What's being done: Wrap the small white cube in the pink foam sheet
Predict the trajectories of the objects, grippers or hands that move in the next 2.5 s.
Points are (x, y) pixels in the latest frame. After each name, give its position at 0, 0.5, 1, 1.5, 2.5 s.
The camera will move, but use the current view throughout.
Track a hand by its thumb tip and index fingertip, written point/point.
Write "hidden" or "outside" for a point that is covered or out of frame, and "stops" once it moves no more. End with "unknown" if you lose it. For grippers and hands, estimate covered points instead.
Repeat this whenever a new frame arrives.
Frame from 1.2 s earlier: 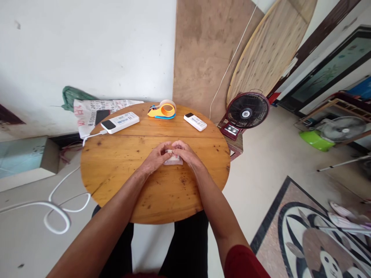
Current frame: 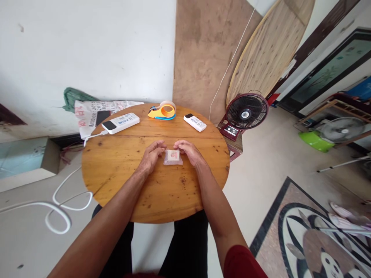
right hand: (179, 146)/(176, 145) (176, 148)/(175, 147) (174, 149)/(174, 146) (177, 151)/(177, 148) (174, 156)/(171, 152)

